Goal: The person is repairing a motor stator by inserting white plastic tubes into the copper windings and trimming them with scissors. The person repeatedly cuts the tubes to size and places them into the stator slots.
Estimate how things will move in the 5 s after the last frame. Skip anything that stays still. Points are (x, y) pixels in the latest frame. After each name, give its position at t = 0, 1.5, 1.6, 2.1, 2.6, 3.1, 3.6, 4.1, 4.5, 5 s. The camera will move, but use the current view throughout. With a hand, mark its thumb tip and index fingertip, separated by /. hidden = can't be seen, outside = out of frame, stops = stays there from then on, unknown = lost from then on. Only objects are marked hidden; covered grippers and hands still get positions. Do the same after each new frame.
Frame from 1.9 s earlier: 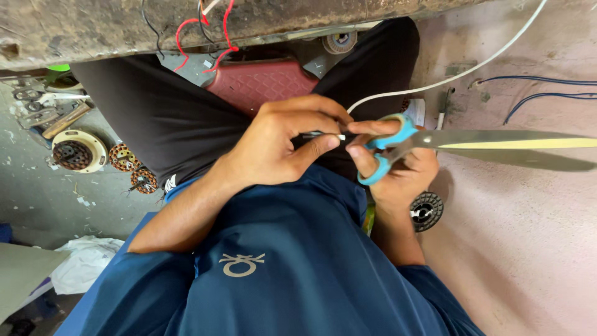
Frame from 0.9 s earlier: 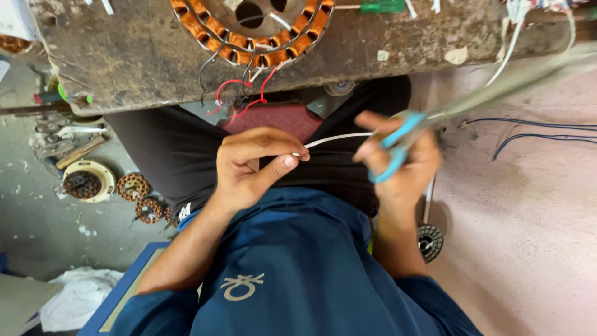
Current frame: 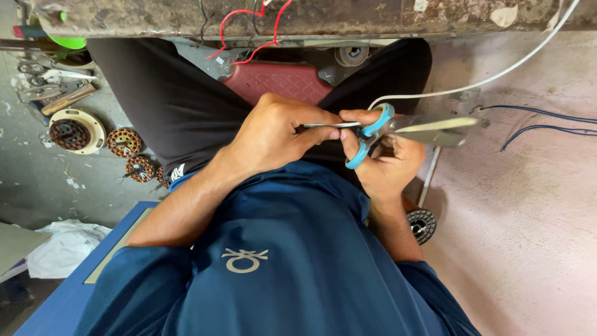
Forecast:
blue-handled scissors: (401, 129) (431, 138) (428, 134) (420, 93) (424, 99) (378, 139) (439, 158) (363, 176) (357, 158) (355, 155)
long white plastic tube: (471, 86) (463, 84) (466, 84) (470, 80) (431, 81) (451, 80) (463, 89) (463, 90) (463, 97) (457, 97)
short white tube piece: (320, 125) (331, 123) (331, 121) (339, 125) (331, 125) (313, 138) (319, 120) (328, 119) (333, 136) (327, 136)
left hand: (335, 135)/(339, 124) (314, 118)/(324, 110) (315, 118)/(324, 103) (315, 137)/(319, 128) (316, 133)/(305, 133) (321, 150)/(321, 117) (333, 124)/(332, 125) (348, 120)/(351, 121) (350, 142)/(349, 142) (350, 140)/(349, 136)
right hand: (342, 132)/(362, 116) (349, 122)/(373, 115) (350, 124)/(375, 112) (344, 120)/(369, 100) (343, 119)/(366, 106) (333, 131)/(353, 118) (384, 213)/(384, 157) (347, 223)/(343, 190) (332, 202)/(335, 172) (332, 202)/(328, 170)

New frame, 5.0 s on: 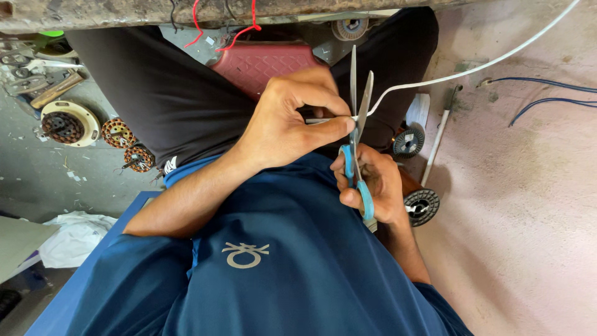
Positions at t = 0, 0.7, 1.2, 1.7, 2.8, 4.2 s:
blue-handled scissors: (355, 140) (351, 145) (358, 153) (362, 153) outside (363, 112)
long white plastic tube: (471, 71) (469, 74) (475, 75) (479, 70) (441, 72) (366, 64)
short white tube piece: (324, 120) (332, 126) (322, 134) (324, 126) (318, 86) (321, 115)
left hand: (349, 124)/(348, 120) (348, 131)/(333, 139) (348, 139)/(337, 146) (350, 134)/(352, 130) (322, 92)/(322, 90) (318, 126)/(317, 113)
right hand: (330, 193)/(327, 157) (342, 205)/(329, 169) (350, 216)/(327, 171) (352, 214)/(336, 172) outside (333, 117)/(350, 105)

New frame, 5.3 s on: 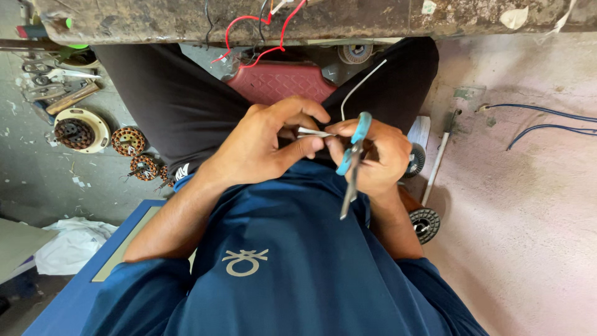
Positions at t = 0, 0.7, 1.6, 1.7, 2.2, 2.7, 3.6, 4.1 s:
blue-handled scissors: (354, 163) (362, 158) (402, 115) (401, 125) (317, 155) (407, 157) (349, 166) (351, 166)
long white plastic tube: (353, 91) (350, 95) (349, 91) (352, 91) (354, 88) (322, 81) (344, 100) (343, 101)
short white tube piece: (312, 132) (321, 130) (322, 141) (323, 139) (316, 125) (308, 111) (341, 142) (344, 143)
left hand: (323, 141)/(324, 119) (308, 134)/(313, 122) (305, 143)/(319, 129) (306, 141)/(318, 128) (315, 158)/(311, 148) (307, 111)/(306, 123) (344, 141)/(330, 155) (342, 142)/(334, 157)
right hand: (324, 133)/(341, 125) (334, 130)/(350, 124) (337, 142)/(349, 127) (337, 139)/(349, 127) (329, 150)/(333, 139) (376, 211)/(373, 162) (352, 225)/(338, 194) (349, 224)/(336, 192)

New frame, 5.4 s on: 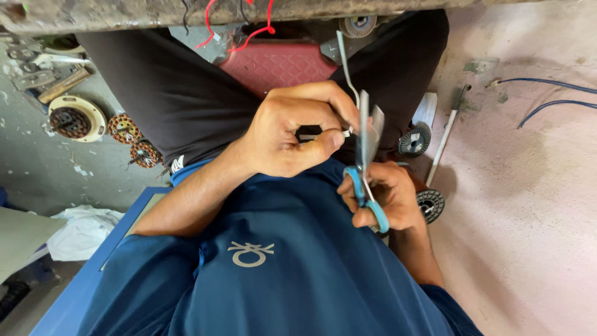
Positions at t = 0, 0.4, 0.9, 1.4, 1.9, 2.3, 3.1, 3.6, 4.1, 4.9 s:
blue-handled scissors: (365, 163) (437, 114) (513, 112) (489, 101) (555, 79) (547, 55) hidden outside outside outside
long white plastic tube: (349, 79) (430, 53) hidden hidden hidden hidden hidden hidden hidden hidden
short white tube piece: (317, 136) (375, 154) hidden hidden hidden hidden hidden hidden hidden hidden
left hand: (338, 132)/(332, 140) (363, 151)/(351, 157) outside outside (466, 24)/outside outside (154, 128)/(130, 131) (87, 102)/(36, 86) (148, 46)/outside (236, 43)/outside
right hand: (353, 223)/(343, 187) (384, 142)/(414, 104) (444, 130)/(473, 117) (433, 122)/(469, 103) (477, 95)/(524, 78) (482, 75)/(532, 57) unknown

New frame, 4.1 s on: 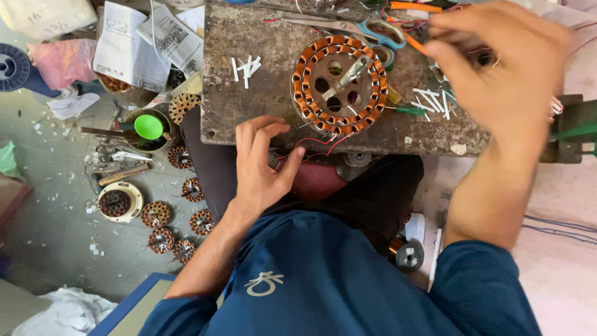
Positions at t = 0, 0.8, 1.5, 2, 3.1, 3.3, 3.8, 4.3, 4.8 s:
short white tube piece: hidden hidden hidden hidden (264, 111) (259, 112) (267, 102) (276, 99) (277, 97)
left hand: (301, 148)/(287, 126) (340, 152)/(321, 124) (304, 138)/(290, 114) (277, 134)/(269, 125) (250, 107)/(258, 98) (268, 117)/(268, 105) (264, 105)/(267, 99) (269, 94)/(277, 93) (272, 94)/(275, 90)
right hand: (427, 63)/(430, 40) (457, 174)/(476, 163) (314, 168)/(308, 158) (321, 151)/(319, 143) (276, 107)/(254, 94) (270, 113)/(267, 99) (297, 93)/(295, 83) stops

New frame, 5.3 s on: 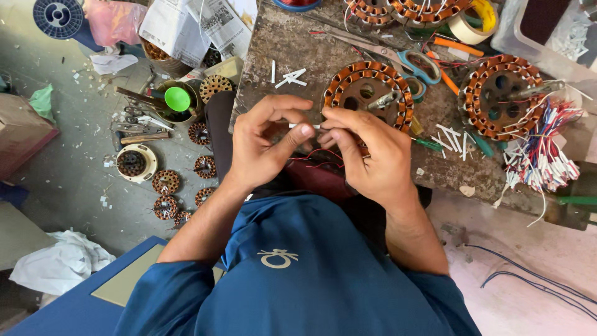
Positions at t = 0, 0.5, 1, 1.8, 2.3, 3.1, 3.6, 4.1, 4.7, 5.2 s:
blue-handled scissors: (387, 53) (387, 53) (387, 53) (387, 53) (387, 53) (387, 53) (417, 45) (462, 175) (382, 167) (387, 164)
short white tube piece: (304, 126) (312, 127) (326, 130) (348, 122) (346, 114) (346, 114) (346, 114) hidden hidden hidden
short white tube piece: hidden hidden hidden hidden hidden hidden (321, 78) (393, 132) (388, 144) (391, 130)
left hand: (310, 129)/(309, 103) (320, 133)/(315, 92) (328, 137)/(334, 107) (329, 126)/(342, 115) (315, 73)/(315, 62) (291, 64)/(290, 58) (317, 80)/(315, 73) (386, 133)/(393, 123) (379, 146)/(378, 143) (388, 152)/(396, 140)
right hand: (334, 126)/(329, 109) (343, 129)/(343, 121) (345, 135)/(347, 126) (361, 124)/(365, 118) (378, 122)/(388, 113) (424, 90)/(434, 76) (429, 78)/(441, 48) (402, 234)/(427, 171) (348, 212)/(374, 176) (351, 213)/(375, 176)

